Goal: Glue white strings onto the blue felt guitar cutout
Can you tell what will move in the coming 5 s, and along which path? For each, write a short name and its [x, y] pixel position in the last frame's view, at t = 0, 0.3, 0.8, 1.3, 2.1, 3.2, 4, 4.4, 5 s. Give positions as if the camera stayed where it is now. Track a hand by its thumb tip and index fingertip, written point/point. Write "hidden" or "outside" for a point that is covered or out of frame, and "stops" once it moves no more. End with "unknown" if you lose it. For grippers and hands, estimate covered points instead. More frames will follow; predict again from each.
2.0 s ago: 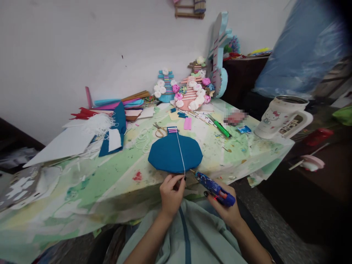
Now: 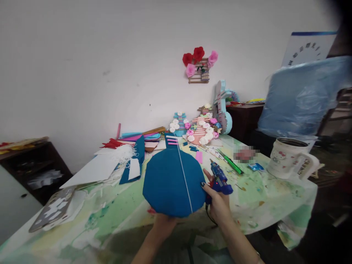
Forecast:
blue felt guitar cutout: [174, 180] [165, 166] [187, 165] [183, 167] stops
blue hot glue gun: [219, 180] [191, 180] [227, 192] [214, 169] [202, 168] stops
white string: [185, 178] [173, 173] [190, 173] [186, 176] stops
left hand: [178, 207]/[177, 198] [168, 181]/[171, 183] [183, 169]/[186, 173] [185, 172]/[184, 173] stops
right hand: [203, 182]/[204, 173] [181, 180]/[184, 174] [211, 187]/[212, 187] [210, 177]/[211, 176] [204, 176]/[202, 175] [199, 176]/[202, 174] stops

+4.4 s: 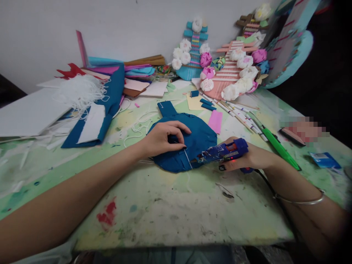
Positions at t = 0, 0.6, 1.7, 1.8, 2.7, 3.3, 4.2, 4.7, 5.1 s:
blue hot glue gun: [225, 152] [222, 152] [224, 150] [224, 150] [222, 150] [220, 148] [220, 145] [216, 143] [216, 143]
left hand: [185, 145]/[184, 146] [185, 145]/[184, 146] [182, 144]/[180, 145] [182, 144]/[180, 145] [185, 145]/[183, 145] [184, 144]/[183, 145] [183, 138]/[180, 140] [182, 138]/[178, 140] [182, 138]/[177, 139]
right hand: [221, 172]/[225, 168] [219, 171]/[222, 166] [220, 170]/[220, 165] [220, 170]/[220, 166] [216, 168]/[221, 164] [213, 164]/[215, 163] [211, 162]/[202, 151] [205, 156]/[196, 142] [205, 157]/[199, 150]

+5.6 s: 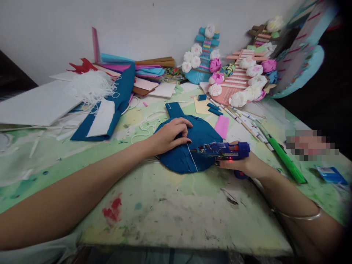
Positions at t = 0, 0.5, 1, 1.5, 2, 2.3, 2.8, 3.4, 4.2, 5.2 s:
left hand: [190, 141]/[184, 140] [190, 140]/[183, 140] [190, 140]/[183, 140] [189, 140]/[183, 139] [189, 139]/[186, 133] stops
right hand: [216, 164]/[214, 161] [216, 165]/[214, 161] [215, 164]/[209, 155] [213, 161]/[206, 151] [212, 161]/[205, 150] [210, 159]/[204, 148] [209, 158]/[203, 149] [208, 161]/[202, 150] [211, 163]/[214, 160] [209, 161]/[213, 159]

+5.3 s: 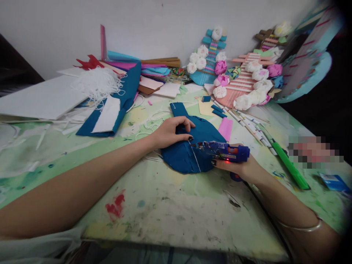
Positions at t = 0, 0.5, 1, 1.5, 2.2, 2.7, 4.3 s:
blue hot glue gun: [227, 152] [228, 151] [232, 154] [239, 160] [242, 162] [243, 162] hidden
left hand: [192, 137]/[189, 132] [191, 137]/[189, 132] [191, 136]/[189, 132] [194, 135]/[190, 131] [197, 159]/[206, 132] [196, 157]/[205, 133] [196, 156]/[203, 134]
right hand: [213, 163]/[217, 162] [213, 162]/[214, 158] [218, 166]/[224, 164] [227, 174]/[239, 173] [227, 177]/[237, 178] [227, 178]/[237, 179] unknown

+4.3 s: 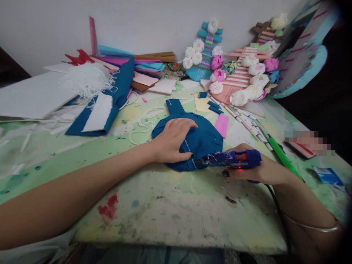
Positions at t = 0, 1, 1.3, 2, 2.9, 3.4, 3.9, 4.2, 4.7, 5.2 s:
blue felt guitar cutout: [188, 139] [188, 139] [188, 139] [188, 139] [187, 142] [185, 136] [177, 123] [186, 131] [192, 134] [196, 129]
blue hot glue gun: hidden [235, 158] [238, 156] [248, 148] outside outside [351, 210] stops
white string: [191, 154] [191, 154] [191, 154] [191, 154] [191, 155] [187, 171] [151, 184] [158, 192] [188, 167] [190, 160]
left hand: [191, 153]/[199, 131] [189, 135]/[191, 119] [187, 136]/[190, 119] [167, 115]/[165, 108] [173, 123]/[164, 121] [168, 111]/[166, 108] [146, 84]/[151, 84] [147, 84]/[153, 83] [150, 53]/[153, 59] outside

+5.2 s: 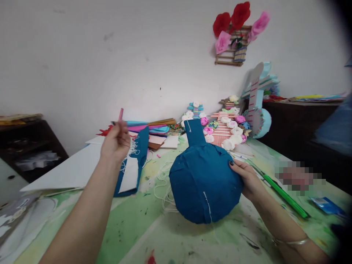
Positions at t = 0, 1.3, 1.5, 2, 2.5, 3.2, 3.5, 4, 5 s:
blue felt guitar cutout: [206, 180] [206, 180] [212, 162] [208, 160] [206, 165] [202, 175] [201, 175] stops
white string: [208, 207] [210, 209] [200, 181] [212, 154] [208, 158] [195, 169] [194, 170] [192, 170] [200, 170]
left hand: [123, 124]/[124, 123] [132, 127]/[130, 124] [154, 144]/[151, 131] [201, 161]/[198, 156] [184, 156]/[186, 148] [187, 145]/[184, 149] [184, 143]/[183, 147] [181, 144]/[181, 147] [191, 152]/[189, 150]
right hand: [227, 163]/[221, 160] [230, 163]/[225, 161] [238, 159]/[234, 157] [196, 183]/[189, 170] [233, 159]/[232, 149] [219, 176]/[217, 168] [218, 177]/[217, 170] [217, 179]/[216, 170] [221, 169]/[218, 160]

